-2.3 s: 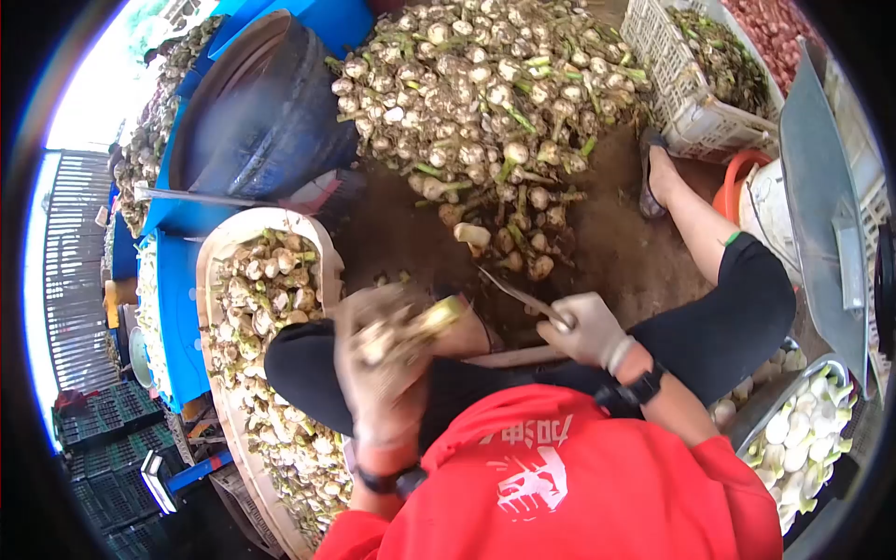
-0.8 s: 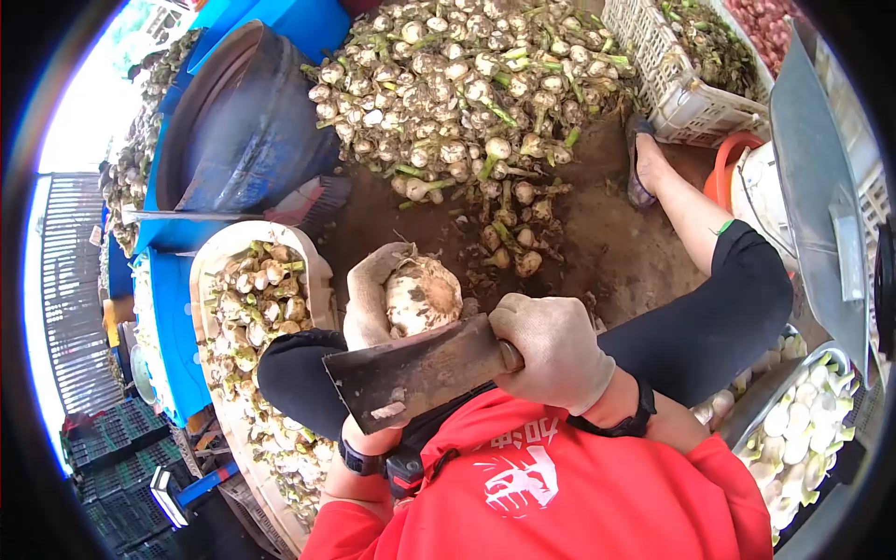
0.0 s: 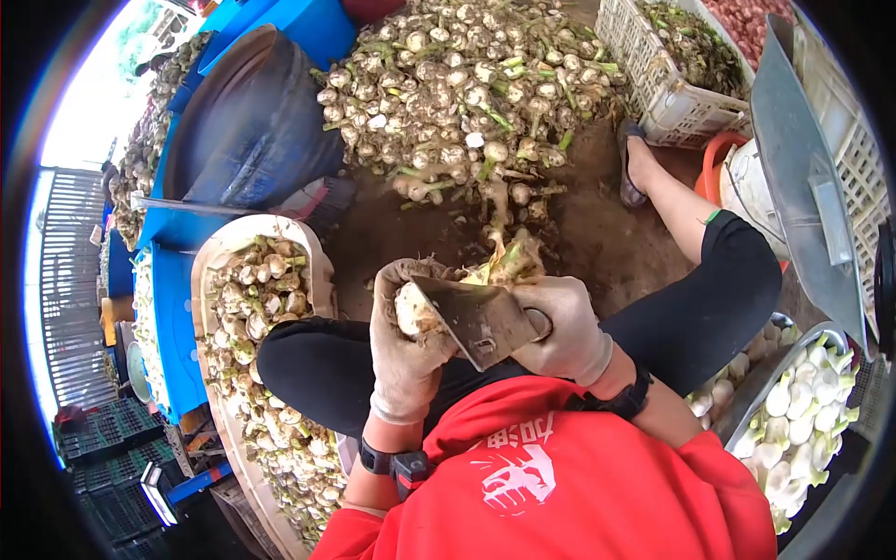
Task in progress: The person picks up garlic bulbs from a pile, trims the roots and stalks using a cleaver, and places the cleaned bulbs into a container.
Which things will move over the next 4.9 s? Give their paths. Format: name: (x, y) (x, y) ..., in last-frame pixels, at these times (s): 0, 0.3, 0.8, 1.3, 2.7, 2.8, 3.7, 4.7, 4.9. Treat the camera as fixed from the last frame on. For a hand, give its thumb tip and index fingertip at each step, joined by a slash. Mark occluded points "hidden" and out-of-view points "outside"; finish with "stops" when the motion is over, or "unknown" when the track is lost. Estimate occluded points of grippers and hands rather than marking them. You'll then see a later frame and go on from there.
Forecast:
metal cleaver: (476, 319) (569, 232) (561, 202) (517, 238) (554, 250) (600, 221) (552, 220) (538, 272) (507, 299)
garlic bulb: (421, 308) (216, 382) hidden hidden hidden hidden hidden hidden hidden
garlic bulb: hidden hidden hidden (452, 206) (226, 371) (203, 393) hidden hidden hidden
garlic bulb: hidden hidden hidden hidden hidden hidden (500, 220) (410, 283) (422, 296)
left hand: (467, 325)/(424, 271) (238, 360)/(210, 359) (507, 270)/(476, 242) (477, 214)/(460, 182) (240, 354)/(211, 349) (205, 383)/(179, 385) (528, 246)/(503, 191) (455, 306)/(407, 251) (455, 317)/(415, 265)
right hand: (502, 322)/(516, 314) (553, 288)/(572, 303) (537, 249)/(550, 264) (535, 270)/(552, 270) (557, 305)/(575, 312) (579, 268)/(591, 284) (564, 256)/(578, 258) (537, 312)/(553, 317) (511, 313)/(530, 309)

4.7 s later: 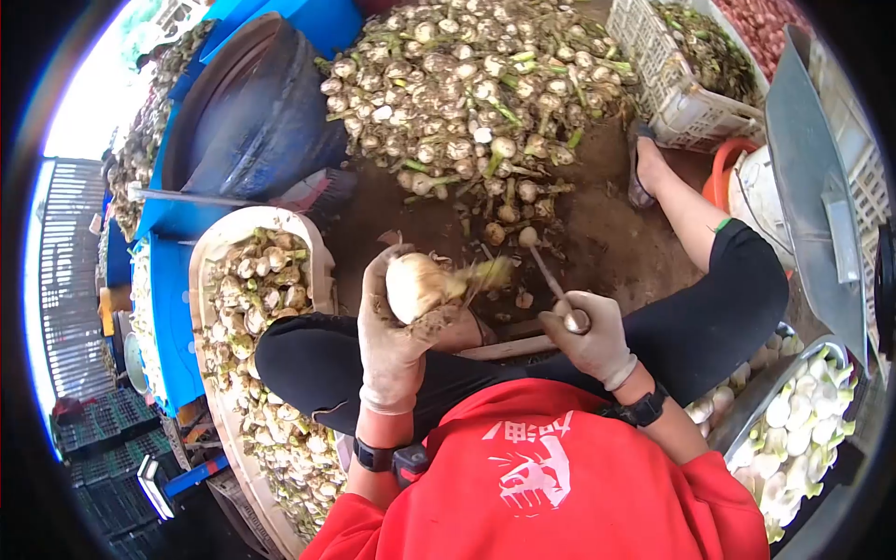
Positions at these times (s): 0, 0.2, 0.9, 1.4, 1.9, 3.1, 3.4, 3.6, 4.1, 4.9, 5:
metal cleaver: (547, 276) (517, 305) (575, 198) (581, 196) (470, 317) (513, 278) (624, 201) (596, 193) (573, 204) (442, 367) (466, 314)
garlic bulb: (417, 287) (430, 301) hidden hidden hidden hidden hidden hidden hidden hidden hidden
garlic bulb: hidden hidden hidden (465, 203) (458, 257) (362, 305) (230, 330) hidden hidden hidden hidden
garlic bulb: hidden hidden (529, 235) (529, 235) (529, 235) (529, 235) (529, 235) (529, 235) (504, 198) (423, 308) (419, 324)
left hand: (464, 312)/(414, 253) (465, 324)/(423, 267) (331, 274)/(318, 261) (486, 209)/(457, 201) (496, 290)/(453, 220) (409, 304)/(372, 277) (245, 311)/(222, 303) (485, 235)/(468, 232) (503, 218)/(498, 193) (471, 322)/(403, 272) (465, 324)/(406, 283)
right hand: (545, 317)/(561, 322) (521, 320)/(541, 316) (547, 246)/(561, 262) (549, 239)/(557, 255) (540, 302)/(545, 290) (547, 318)/(564, 321) (586, 250)/(594, 268) (564, 239)/(573, 255) (557, 254)/(570, 270) (513, 350)/(519, 340) (536, 317)/(546, 315)

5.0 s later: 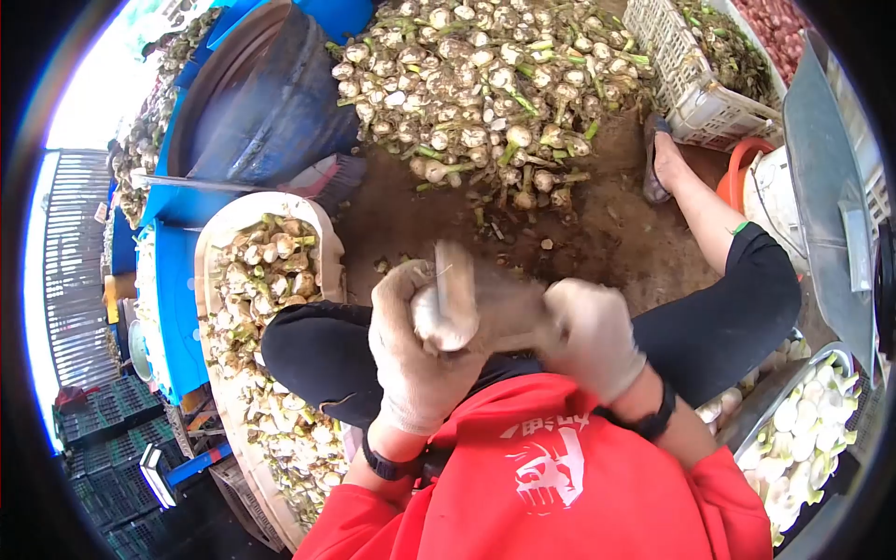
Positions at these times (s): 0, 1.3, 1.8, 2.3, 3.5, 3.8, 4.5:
metal cleaver: (483, 305) (564, 210) (573, 205) (466, 310) (590, 227) (545, 216) (553, 216)
garlic bulb: (435, 171) (435, 171) (441, 158) (478, 240) (226, 317) hidden hidden
garlic bulb: hidden hidden hidden (452, 174) (452, 174) (452, 174) (473, 178)
left hand: (486, 317)/(427, 273) (373, 218)/(362, 200) (466, 171)/(448, 151) (522, 259)/(460, 207) (258, 294)/(220, 293) (403, 187)/(381, 171) (499, 182)/(482, 168)
right hand: (555, 311)/(565, 309) (546, 260)/(564, 273) (554, 250)/(570, 265) (541, 302)/(547, 286) (568, 282)/(587, 299) (528, 266)/(545, 279) (544, 260)/(561, 269)

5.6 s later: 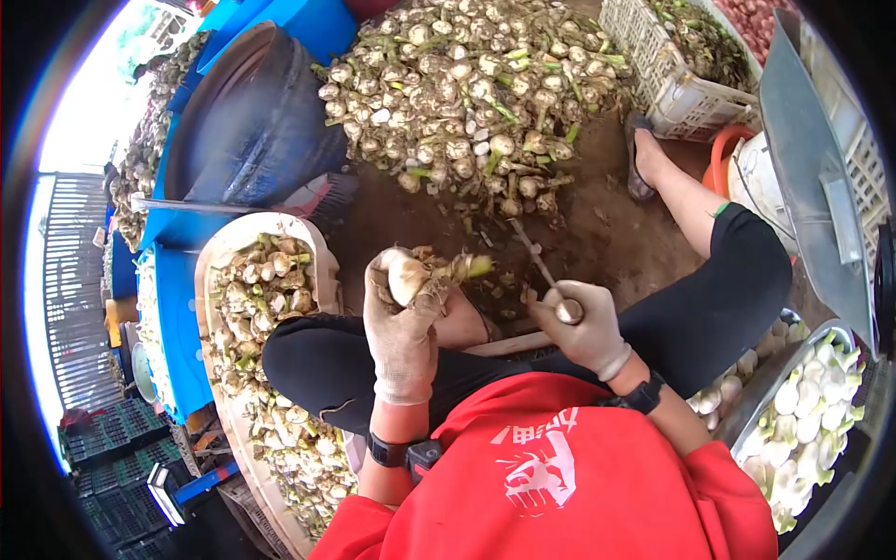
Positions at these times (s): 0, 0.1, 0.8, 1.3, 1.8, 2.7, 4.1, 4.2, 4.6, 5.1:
metal cleaver: (535, 256) (512, 272) (558, 212) (552, 207) (507, 234) (547, 262) (538, 214) (536, 213) (468, 297) (560, 234)
garlic bulb: (409, 181) (409, 181) (409, 181) (416, 184) (433, 193) (400, 292) hidden hidden hidden hidden
garlic bulb: hidden hidden hidden hidden hidden hidden (432, 205) (441, 202) (463, 240) (424, 292)
left hand: (448, 279)/(411, 250) (451, 287)/(421, 257) (257, 308)/(228, 300) (407, 167)/(397, 155) (461, 204)/(427, 159) (457, 308)/(396, 251) (438, 212)/(427, 199) (450, 210)/(436, 192) (489, 249)/(462, 213) (464, 296)/(425, 257)
right hand: (539, 306)/(555, 312) (517, 304)/(534, 306) (538, 266)/(553, 279) (529, 249)/(539, 260) (535, 265)/(545, 259) (544, 307)/(559, 311) (523, 257)/(538, 271) (523, 258)/(539, 271) (538, 286)/(540, 273) (559, 273)/(566, 279)

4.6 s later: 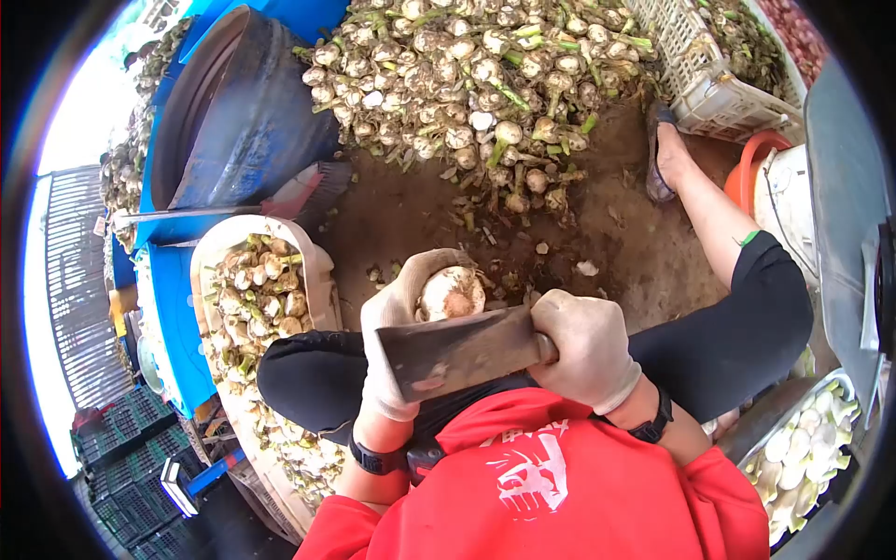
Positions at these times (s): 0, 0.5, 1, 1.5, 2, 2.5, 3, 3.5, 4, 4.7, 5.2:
metal cleaver: (459, 351) (569, 270) (498, 300) (566, 227) (581, 212) (467, 326) (539, 294) (480, 376) (630, 236) (603, 215) (448, 374)
garlic bulb: (452, 295) (407, 365) (379, 418) hidden hidden hidden hidden hidden hidden hidden hidden
garlic bulb: (517, 203) (517, 203) (517, 203) (517, 203) (517, 203) (517, 203) (517, 203) (517, 203) (517, 203) (521, 193) (456, 304)
garlic bulb: hidden hidden hidden hidden hidden (453, 274) (428, 378) (399, 347) (208, 394) hidden hidden
left hand: (482, 310)/(453, 258) (452, 368)/(406, 328) (301, 367)/(350, 383) (227, 353)/(206, 345) (501, 191)/(473, 172) (495, 310)/(450, 233) (469, 355)/(408, 317) (432, 361)/(406, 303) (214, 379)/(184, 379) (527, 190)/(528, 170) (503, 322)/(439, 255)
right hand: (537, 339)/(540, 328) (563, 315)/(571, 319) (521, 345)/(529, 344) (533, 284)/(547, 300) (541, 258)/(550, 274) (533, 327)/(544, 314) (560, 321)/(574, 325) (500, 362)/(514, 359) (581, 296)/(591, 312) (561, 264)/(570, 284) (534, 354)/(541, 345)

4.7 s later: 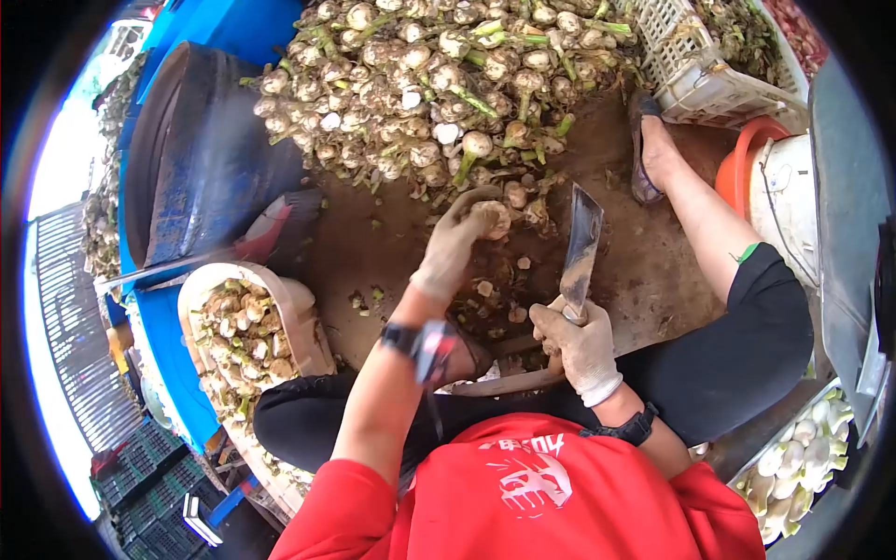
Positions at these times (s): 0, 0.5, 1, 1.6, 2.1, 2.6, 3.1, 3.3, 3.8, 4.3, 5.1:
metal cleaver: (581, 249) (422, 444) (511, 338) (520, 342) (621, 266) (602, 257) (426, 456) (420, 461) (511, 377) (537, 316) (609, 245)
garlic bulb: (491, 220) (419, 387) (384, 415) (232, 474) hidden hidden hidden hidden hidden hidden hidden
garlic bulb: (536, 213) (536, 213) (536, 213) (536, 213) (536, 213) (473, 238) (412, 416) (402, 428) (375, 424) (226, 479) hidden
garlic bulb: (515, 195) (515, 195) (515, 195) (515, 195) (515, 195) (515, 195) (515, 195) (515, 195) (515, 195) (515, 195) (492, 199)
left hand: (497, 220)/(497, 193) (463, 416)/(395, 339) (415, 426)/(347, 406) (255, 462)/(228, 460) (523, 258)/(538, 238) (464, 235)/(489, 212) (469, 443)/(395, 376) (460, 447)/(381, 398) (419, 441)/(367, 395) (234, 469)/(207, 474) (512, 223)/(497, 185)
right hand: (536, 310)/(547, 329) (505, 422)/(510, 416) (531, 384)/(552, 386) (523, 395)/(547, 401) (553, 318)/(557, 331) (551, 316)/(557, 332) (503, 433)/(502, 429) (497, 441)/(493, 437) (514, 410)/(538, 418) (533, 381)/(551, 392) (556, 304)/(564, 321)

